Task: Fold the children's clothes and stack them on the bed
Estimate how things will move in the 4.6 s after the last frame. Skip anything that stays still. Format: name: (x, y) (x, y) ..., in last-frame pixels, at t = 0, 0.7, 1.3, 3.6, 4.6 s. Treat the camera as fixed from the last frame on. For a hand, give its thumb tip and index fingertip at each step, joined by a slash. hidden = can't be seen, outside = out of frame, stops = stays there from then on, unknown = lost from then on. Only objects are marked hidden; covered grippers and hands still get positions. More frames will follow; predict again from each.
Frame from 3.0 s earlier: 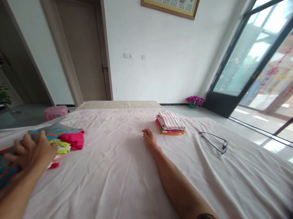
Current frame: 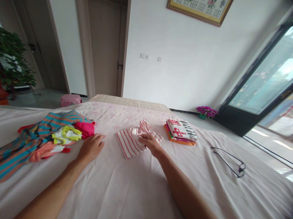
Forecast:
red and white striped shirt: (136, 139) (133, 143) (124, 150) hidden (53, 133)
white printed shirt: (182, 129) (182, 129) (182, 129) (174, 126) (123, 149)
left hand: (103, 141)/(105, 136) (119, 148)/(119, 139) (96, 134)/(95, 127) unknown
right hand: (138, 140)/(138, 143) (142, 142)/(144, 143) (140, 144)/(139, 149) (175, 124)/(172, 126) (135, 148)/(132, 148)

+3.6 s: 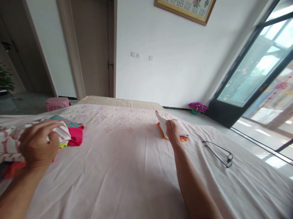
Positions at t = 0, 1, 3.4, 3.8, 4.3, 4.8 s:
white printed shirt: (165, 124) (113, 153) (133, 147) (109, 146) (71, 144) (21, 142)
pale pink garment: hidden (176, 127) (176, 127) (176, 127) (175, 125) (143, 126)
right hand: (167, 122)/(165, 124) (127, 150)/(124, 151) unknown

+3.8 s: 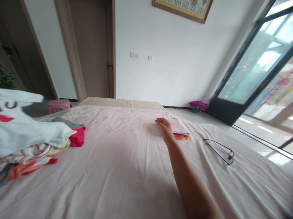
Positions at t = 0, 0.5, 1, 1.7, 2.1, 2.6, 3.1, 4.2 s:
white printed shirt: (109, 146) (72, 145) (24, 143) stops
pale pink garment: (179, 127) (175, 124) (143, 126) (136, 141) (139, 139) (131, 137) (130, 151) (111, 153)
right hand: (157, 122)/(157, 119) (170, 129)/(169, 126) (153, 121)/(153, 120) (144, 132)/(144, 133) (147, 136)/(141, 132) (138, 131)/(142, 132) (145, 128)/(148, 130) (124, 148)/(126, 143)

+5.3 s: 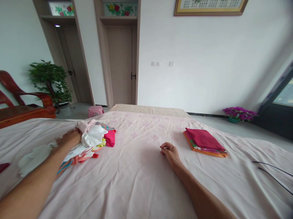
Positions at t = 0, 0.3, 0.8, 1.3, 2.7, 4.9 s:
pale pink garment: (84, 127) (87, 121) stops
dark red lettered shirt: (204, 139) (204, 139) (204, 139) (208, 138) (146, 166) (148, 160)
left hand: (88, 130)/(85, 130) (104, 142)/(106, 134) (97, 135)/(102, 136) (108, 144)/(109, 138) (140, 161)/(142, 158) (119, 140)/(117, 134)
right hand: (163, 150)/(161, 148) (168, 149)/(165, 146) (170, 151)/(165, 148) (190, 143)/(189, 136) (155, 156)/(153, 153) (175, 131)/(176, 133)

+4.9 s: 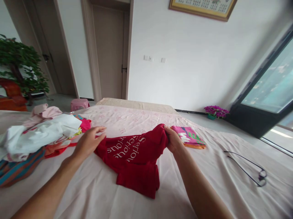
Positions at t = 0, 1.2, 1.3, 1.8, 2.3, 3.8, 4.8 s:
dark red lettered shirt: (135, 155) (50, 121) (52, 123) (67, 126) stops
magenta printed garment: (189, 136) (189, 136) (189, 136) (188, 133) (180, 130) (143, 146) (127, 137)
left hand: (105, 135)/(104, 129) (68, 125)/(62, 120) (68, 126)/(63, 122) (106, 143)/(109, 138) (105, 143)/(108, 138) (116, 146)/(118, 144) (99, 125)/(102, 124)
right hand: (164, 126)/(165, 128) (162, 141)/(159, 139) (164, 140)/(161, 138) (182, 142)/(184, 135) (184, 133)/(184, 131) (170, 131)/(168, 131) (168, 128)/(168, 128)

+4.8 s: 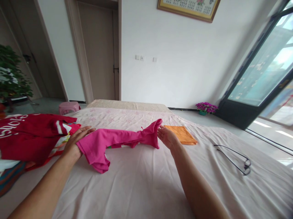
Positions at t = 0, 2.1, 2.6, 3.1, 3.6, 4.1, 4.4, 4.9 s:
magenta printed garment: (118, 140) hidden hidden (34, 130) stops
orange garment: (181, 134) (181, 134) (179, 134) (149, 141) (142, 143) (132, 143) (122, 141) (125, 142)
right hand: (160, 127)/(160, 127) (158, 131)/(157, 130) (173, 139)/(174, 137) (160, 124)/(155, 125) (155, 139)/(154, 135) (138, 139)/(137, 134) (143, 149)/(142, 144) (145, 145)/(144, 146)

